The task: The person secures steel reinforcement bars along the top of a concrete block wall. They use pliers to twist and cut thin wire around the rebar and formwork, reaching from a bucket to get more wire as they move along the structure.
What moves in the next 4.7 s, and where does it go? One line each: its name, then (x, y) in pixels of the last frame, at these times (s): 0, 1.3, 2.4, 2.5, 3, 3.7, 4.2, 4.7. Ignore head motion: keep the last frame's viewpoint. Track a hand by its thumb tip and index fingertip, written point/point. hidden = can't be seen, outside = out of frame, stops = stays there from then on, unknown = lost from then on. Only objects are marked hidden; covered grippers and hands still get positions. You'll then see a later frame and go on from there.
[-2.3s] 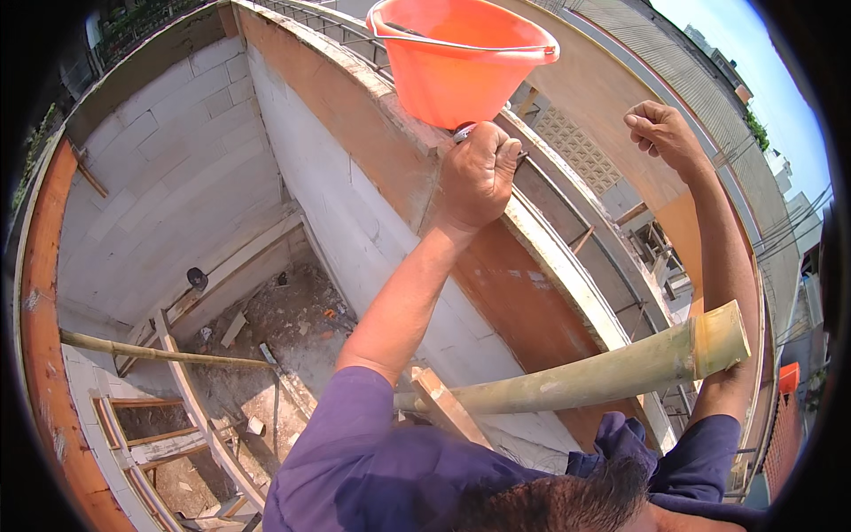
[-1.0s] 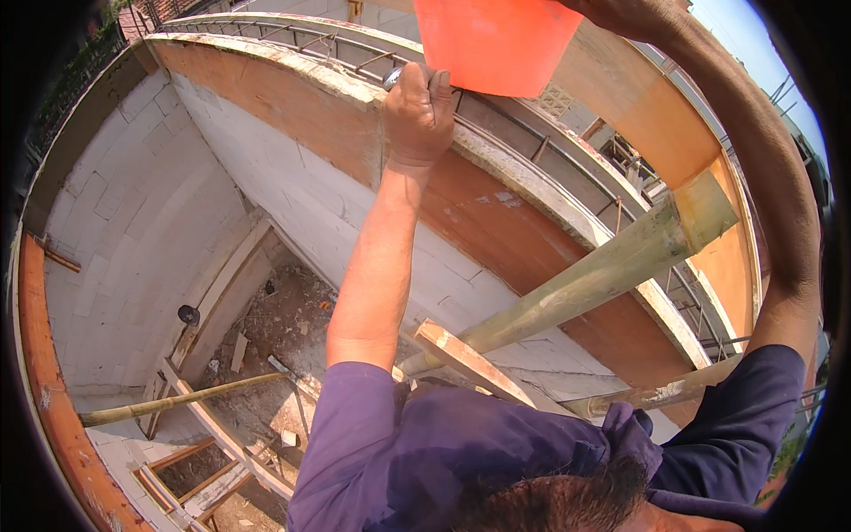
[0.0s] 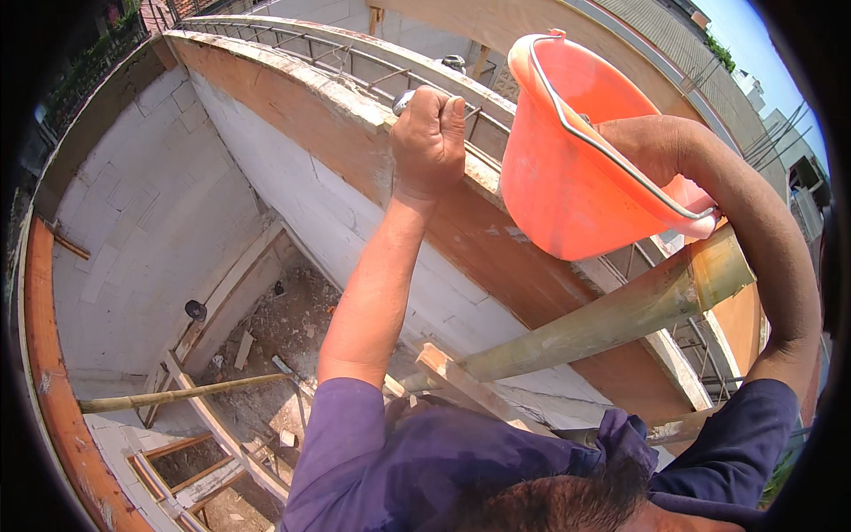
orange plastic bucket: (592, 157) (592, 157) (609, 173) (614, 128) (433, 15) (369, 47) (398, 61) (398, 61)
black-handled pincer pliers: hidden (703, 72) (764, 117) (790, 155) (751, 153) (752, 158) (753, 172) (754, 187)
thin metal nail: hidden (641, 78) (695, 15) outside hidden hidden (455, 54) hidden
left hand: (457, 98)/(447, 113) (440, 66)/(425, 42) (687, 30)/(674, 19) outside outside outside (455, 75)/(452, 65) (420, 105)/(416, 104)
right hand: (586, 189)/(546, 155) (686, 111)/(665, 62) (717, 165)/(719, 165) (729, 169)/(729, 175) (716, 169)/(708, 124) (728, 166)/(727, 113) (739, 169)/(737, 117) (747, 161)/(742, 111)

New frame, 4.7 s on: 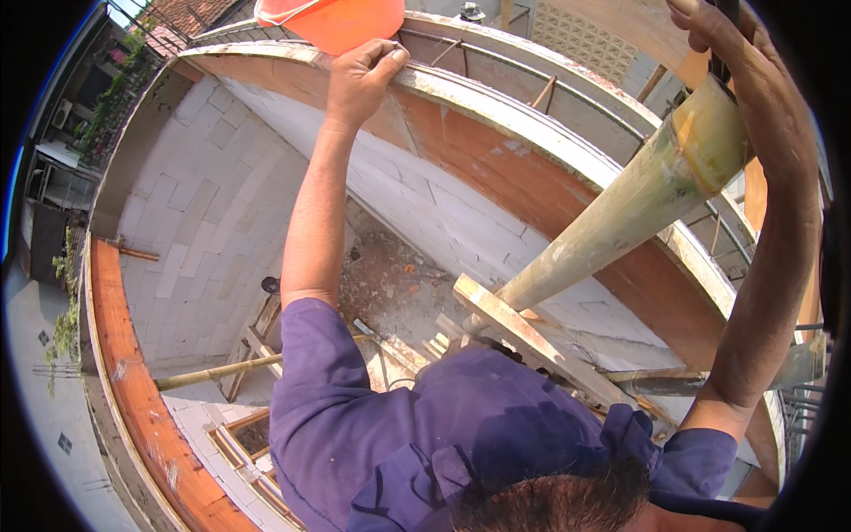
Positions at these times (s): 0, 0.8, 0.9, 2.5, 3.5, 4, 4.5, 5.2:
black-handled pincer pliers: (725, 27) (690, 66) (682, 62) (652, 58) (472, 37) outside (483, 32) outside
left hand: (403, 54)/(401, 54) (411, 54)/(408, 54) (411, 54)/(408, 54) (422, 46)/(416, 31) (425, 54)/(417, 53) (418, 53)/(413, 58) stops

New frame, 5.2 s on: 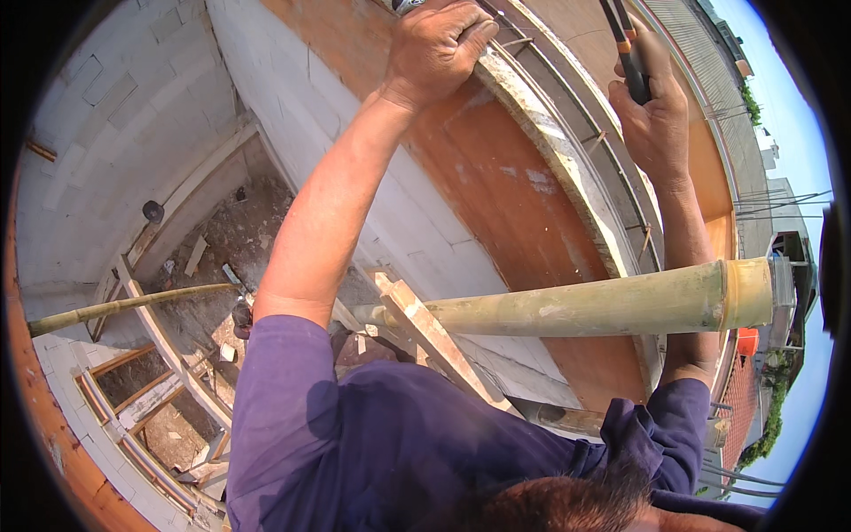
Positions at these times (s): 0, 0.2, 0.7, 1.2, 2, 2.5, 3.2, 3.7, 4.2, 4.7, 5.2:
black-handled pincer pliers: (625, 43) (570, 61) (701, 41) (699, 47) (592, 44) (658, 89) (634, 150) (649, 156) (588, 157) (480, 166) (463, 155)
left hand: (492, 21)/(486, 25) (493, 22)/(488, 26) (492, 18)/(486, 23) (487, 20)/(483, 26) (489, 20)/(486, 23) (478, 20)/(474, 24) (457, 28)/(445, 31) (478, 48)/(478, 40) (454, 47)/(481, 39) (459, 48)/(486, 34) (450, 55)/(479, 44)
right hand: (621, 78)/(631, 23) (595, 97)/(586, 37) (659, 57)/(680, 21) (635, 59)/(652, 19) (604, 78)/(601, 27) (642, 129)/(653, 86) (614, 181)/(629, 148) (626, 174)/(646, 149) unknown

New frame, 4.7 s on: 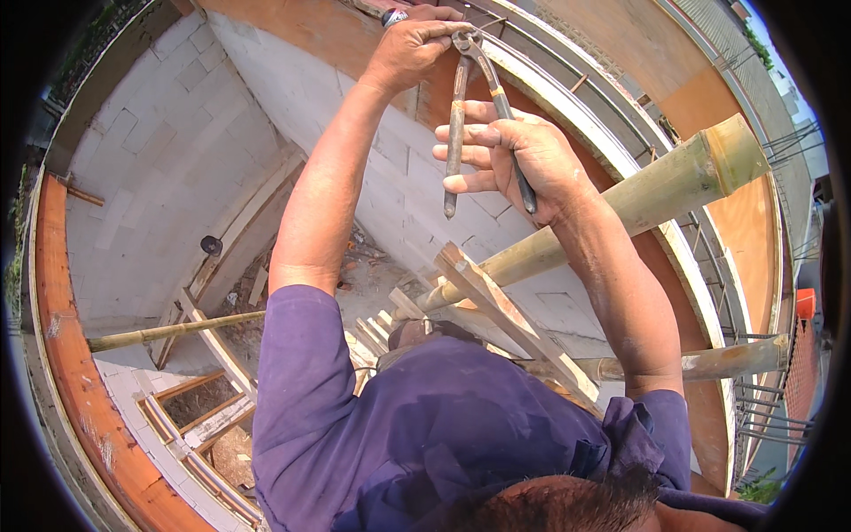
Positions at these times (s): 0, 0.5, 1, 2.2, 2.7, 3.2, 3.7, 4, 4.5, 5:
black-handled pincer pliers: (479, 113) (464, 109) (465, 112) (477, 119) (499, 106) (479, 121) (486, 115) (519, 83) (483, 63) (566, 98)
left hand: (449, 40)/(466, 24) (443, 46)/(463, 33) (444, 45)/(467, 34) outside outside/(458, 1) outside/(455, 7) (447, 27)/(453, 18) (456, 26)/(459, 21) (461, 25)/(460, 19) (457, 23)/(467, 11)
right hand: (477, 130)/(461, 113) (463, 115)/(444, 106) (463, 111)/(440, 105) (467, 137)/(445, 128) (504, 111)/(475, 102) (476, 129)/(449, 128) (487, 121)/(456, 117) (529, 68)/(497, 65) (475, 39)/(457, 38) (562, 113)/(543, 71)

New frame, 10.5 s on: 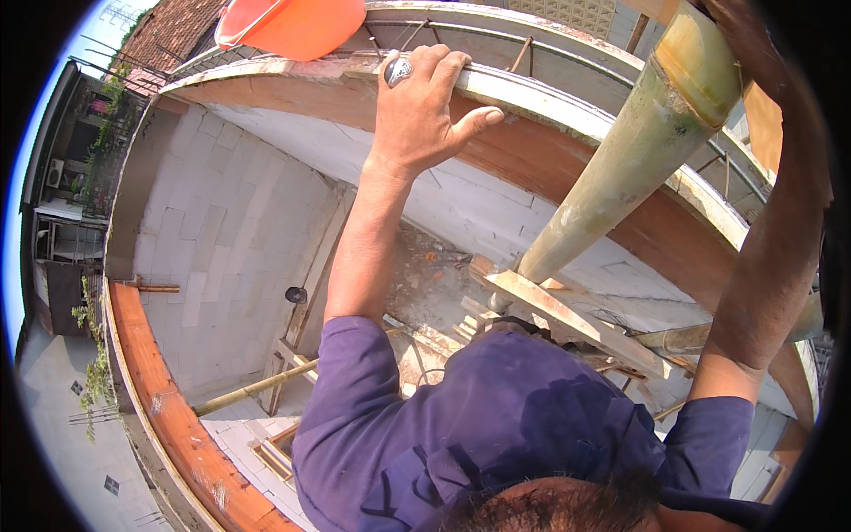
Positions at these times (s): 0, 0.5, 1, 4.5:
left hand: (504, 119)/(463, 55) (425, 95)/(358, 75) (387, 91)/(362, 74) outside

